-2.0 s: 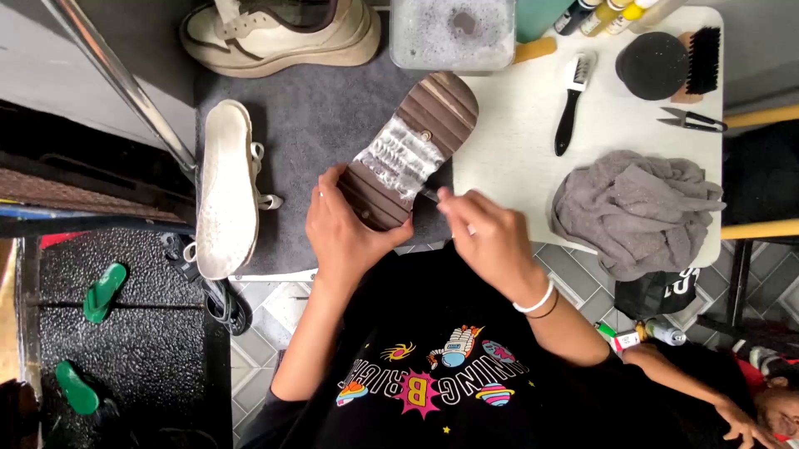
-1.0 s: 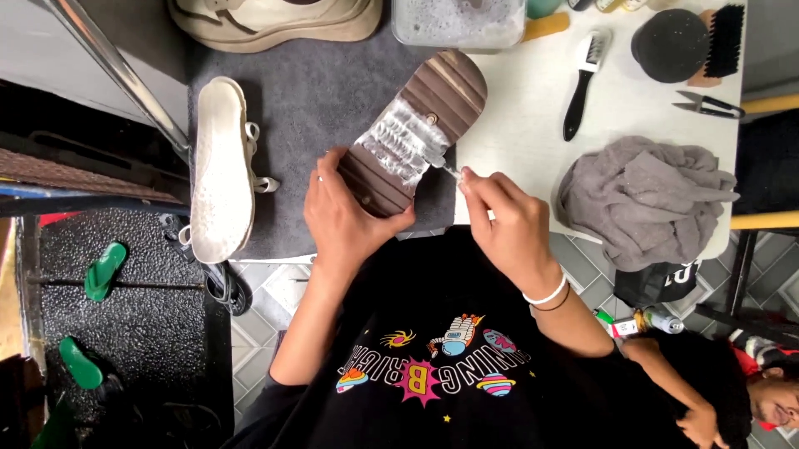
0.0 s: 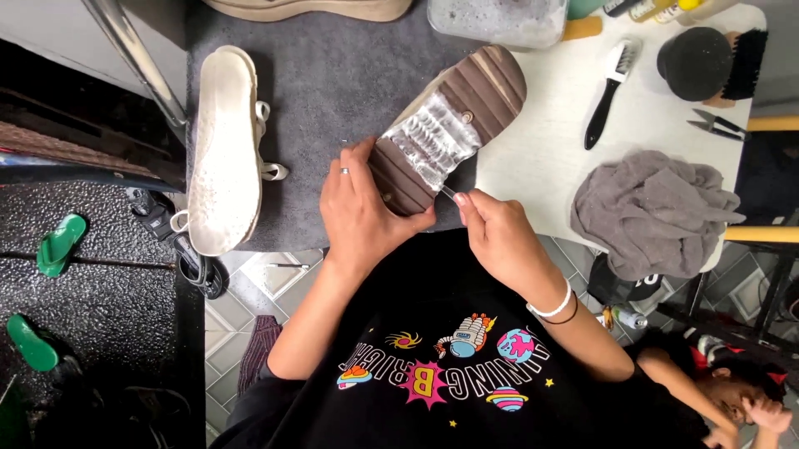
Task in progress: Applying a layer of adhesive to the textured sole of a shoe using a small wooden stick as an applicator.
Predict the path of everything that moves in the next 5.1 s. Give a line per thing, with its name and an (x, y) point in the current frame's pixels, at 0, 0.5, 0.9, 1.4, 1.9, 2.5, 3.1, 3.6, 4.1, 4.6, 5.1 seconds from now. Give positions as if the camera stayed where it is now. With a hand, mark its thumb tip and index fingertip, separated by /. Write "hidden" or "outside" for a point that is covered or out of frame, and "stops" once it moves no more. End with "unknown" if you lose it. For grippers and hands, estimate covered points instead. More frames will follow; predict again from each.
small clear toothbrush: (449, 193) (448, 182) (461, 189) (461, 206) (442, 184) (437, 176) (467, 195) (470, 197) (474, 201) (477, 179) (476, 177)
left hand: (432, 205)/(372, 142) (434, 212)/(377, 147) (436, 207)/(374, 145) (433, 205)/(375, 143) (435, 209)/(380, 146) (438, 210)/(382, 151) stops
right hand: (463, 193)/(469, 228) (457, 182)/(453, 216) (474, 201)/(469, 222) (477, 211)/(485, 249) (453, 180)/(464, 223) (443, 173)/(453, 216) (482, 195)/(503, 240) (485, 201)/(503, 246) (488, 203)/(504, 248) (493, 181)/(510, 229) (490, 176)/(505, 222)

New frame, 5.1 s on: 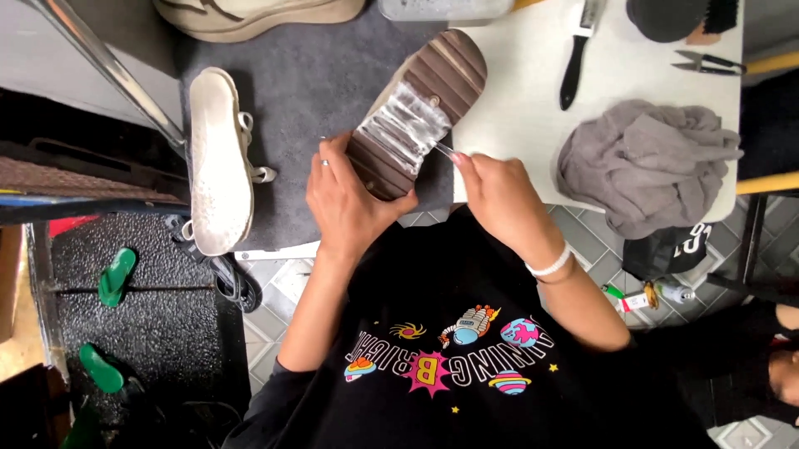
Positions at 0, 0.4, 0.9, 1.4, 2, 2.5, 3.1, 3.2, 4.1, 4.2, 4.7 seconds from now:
small clear toothbrush: (446, 151) (453, 159) (453, 157) (443, 125) (448, 135) (458, 147) (466, 147) (467, 148) (429, 167) (443, 155) (445, 152)
right hand: (459, 147)/(481, 191) (469, 162)/(486, 203) (467, 162)/(488, 202) (452, 124)/(470, 170) (458, 135)/(473, 181) (476, 151)/(488, 196) (481, 158)/(487, 196) (482, 161)/(485, 181) (447, 185)/(437, 181) (458, 172)/(451, 175) (456, 165)/(458, 179)

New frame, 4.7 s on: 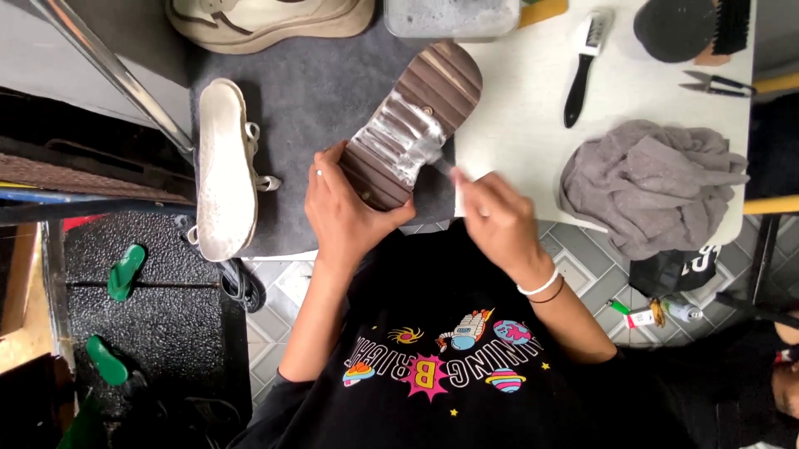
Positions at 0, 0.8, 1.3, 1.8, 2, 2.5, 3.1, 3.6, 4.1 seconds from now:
small clear toothbrush: (447, 168) (424, 166) (416, 151) (408, 152) (399, 152) (398, 152) (429, 101) (444, 127) (453, 130)
right hand: (458, 182)/(459, 196) (436, 182)/(427, 185) (433, 173)/(422, 170) (424, 171)/(411, 166) (416, 172)/(402, 170) (419, 171)/(398, 163) (450, 114)/(442, 122) (465, 145)/(449, 140) (481, 135)/(476, 146)

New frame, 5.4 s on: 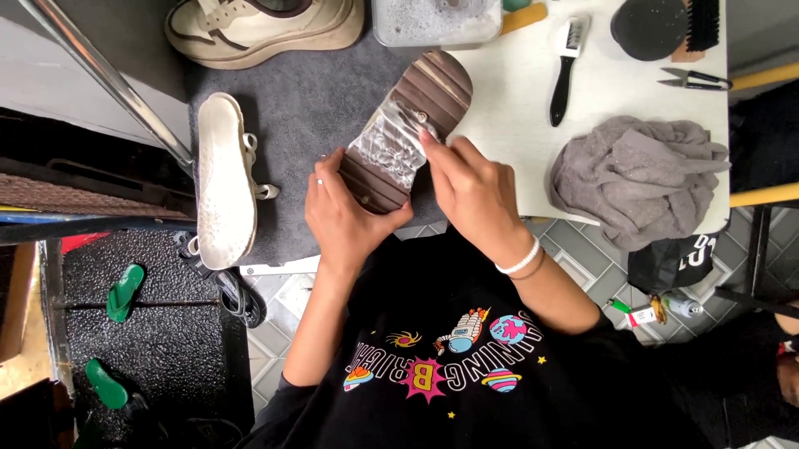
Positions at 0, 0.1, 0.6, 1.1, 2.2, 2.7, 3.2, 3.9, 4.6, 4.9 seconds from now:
small clear toothbrush: (419, 131) (437, 149) (418, 125) (434, 144) (416, 149) (426, 162) (430, 172) (448, 168) (447, 183) (458, 176)
right hand: (432, 152)/(422, 143) (452, 166)/(440, 159) (427, 144)/(418, 137) (446, 162)/(435, 149) (422, 166)/(416, 167) (432, 178)/(428, 179) (439, 184)/(434, 189) (460, 182)/(457, 189) (457, 193)/(459, 206) (468, 186)/(469, 199)

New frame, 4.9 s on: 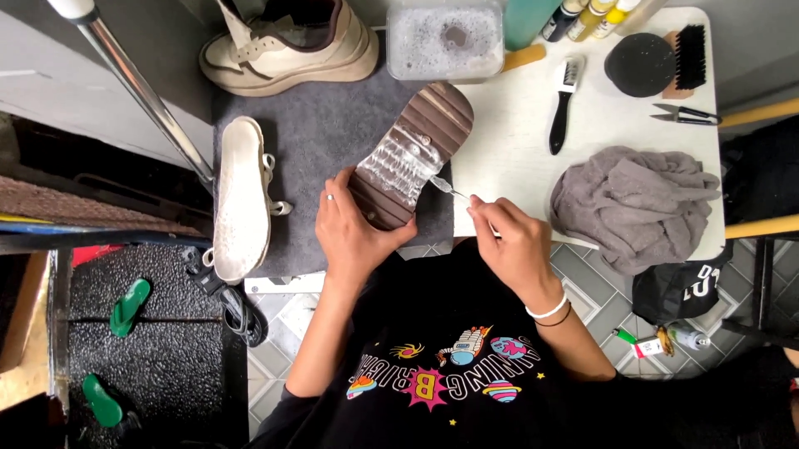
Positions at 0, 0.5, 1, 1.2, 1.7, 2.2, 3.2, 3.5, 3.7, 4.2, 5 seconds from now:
small clear toothbrush: (463, 197) (451, 200) (441, 196) (446, 192) (431, 198) (422, 190) (421, 170) (420, 166) (423, 168) (430, 160) (445, 171)
right hand: (472, 207)/(473, 219) (463, 208)/(461, 216) (450, 206)/(451, 218) (457, 199)/(455, 211) (437, 204)/(436, 213) (423, 201)/(423, 209) (422, 180)/(422, 185) (423, 176)/(422, 181) (425, 177)/(425, 185) (428, 171)/(433, 172) (449, 182)/(459, 188)

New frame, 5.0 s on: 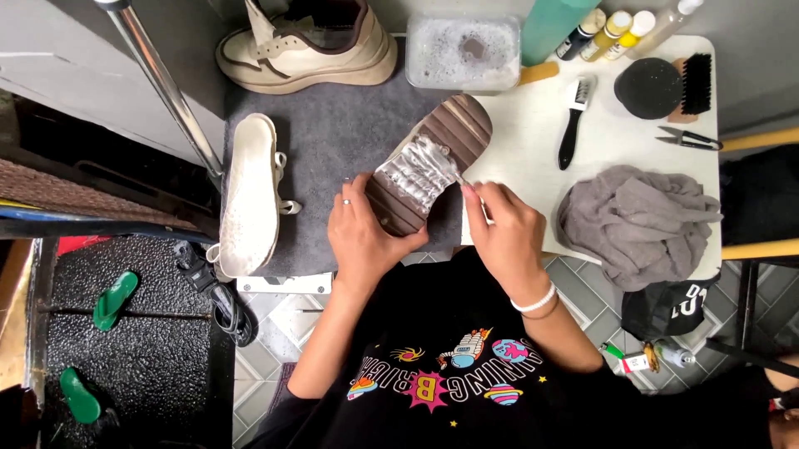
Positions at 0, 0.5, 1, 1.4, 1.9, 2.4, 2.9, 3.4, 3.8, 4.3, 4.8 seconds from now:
small clear toothbrush: (461, 180) (456, 181) (452, 180) (451, 173) (444, 205) (459, 183) (440, 197) (436, 202) (442, 190) (447, 184) (442, 180)
right hand: (464, 191)/(473, 197) (455, 187)/(464, 196) (452, 183)/(459, 191) (452, 177)/(461, 189) (443, 213)/(456, 226) (467, 190)/(477, 206) (440, 203)/(454, 217) (435, 208)/(447, 222) (447, 193)/(459, 208) (447, 185)/(460, 200) (442, 183)/(454, 197)

